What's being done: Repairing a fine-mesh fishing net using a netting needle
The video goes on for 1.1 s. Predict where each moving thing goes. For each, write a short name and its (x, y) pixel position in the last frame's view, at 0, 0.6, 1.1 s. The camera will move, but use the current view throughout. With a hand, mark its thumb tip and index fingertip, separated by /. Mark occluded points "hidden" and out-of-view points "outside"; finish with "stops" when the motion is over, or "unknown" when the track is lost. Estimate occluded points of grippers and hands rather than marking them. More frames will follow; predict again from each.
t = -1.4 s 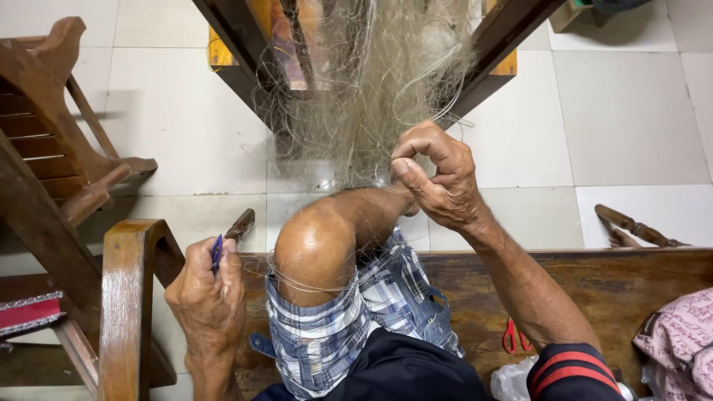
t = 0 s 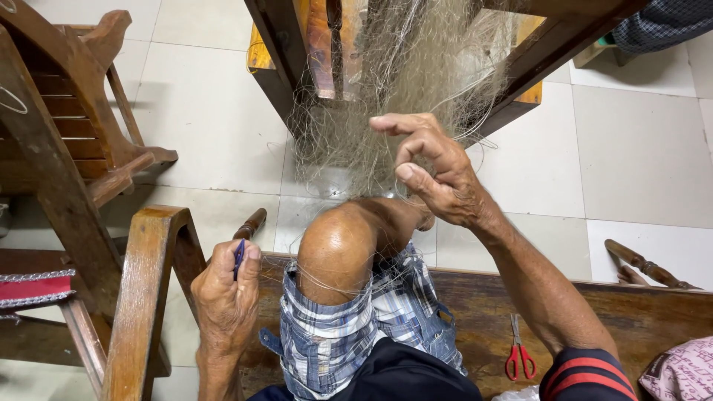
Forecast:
left hand: (252, 252)/(249, 250) (242, 254)/(238, 252) (238, 252)/(232, 250)
right hand: (401, 167)/(399, 171) (410, 167)/(416, 164) (428, 151)/(429, 134)

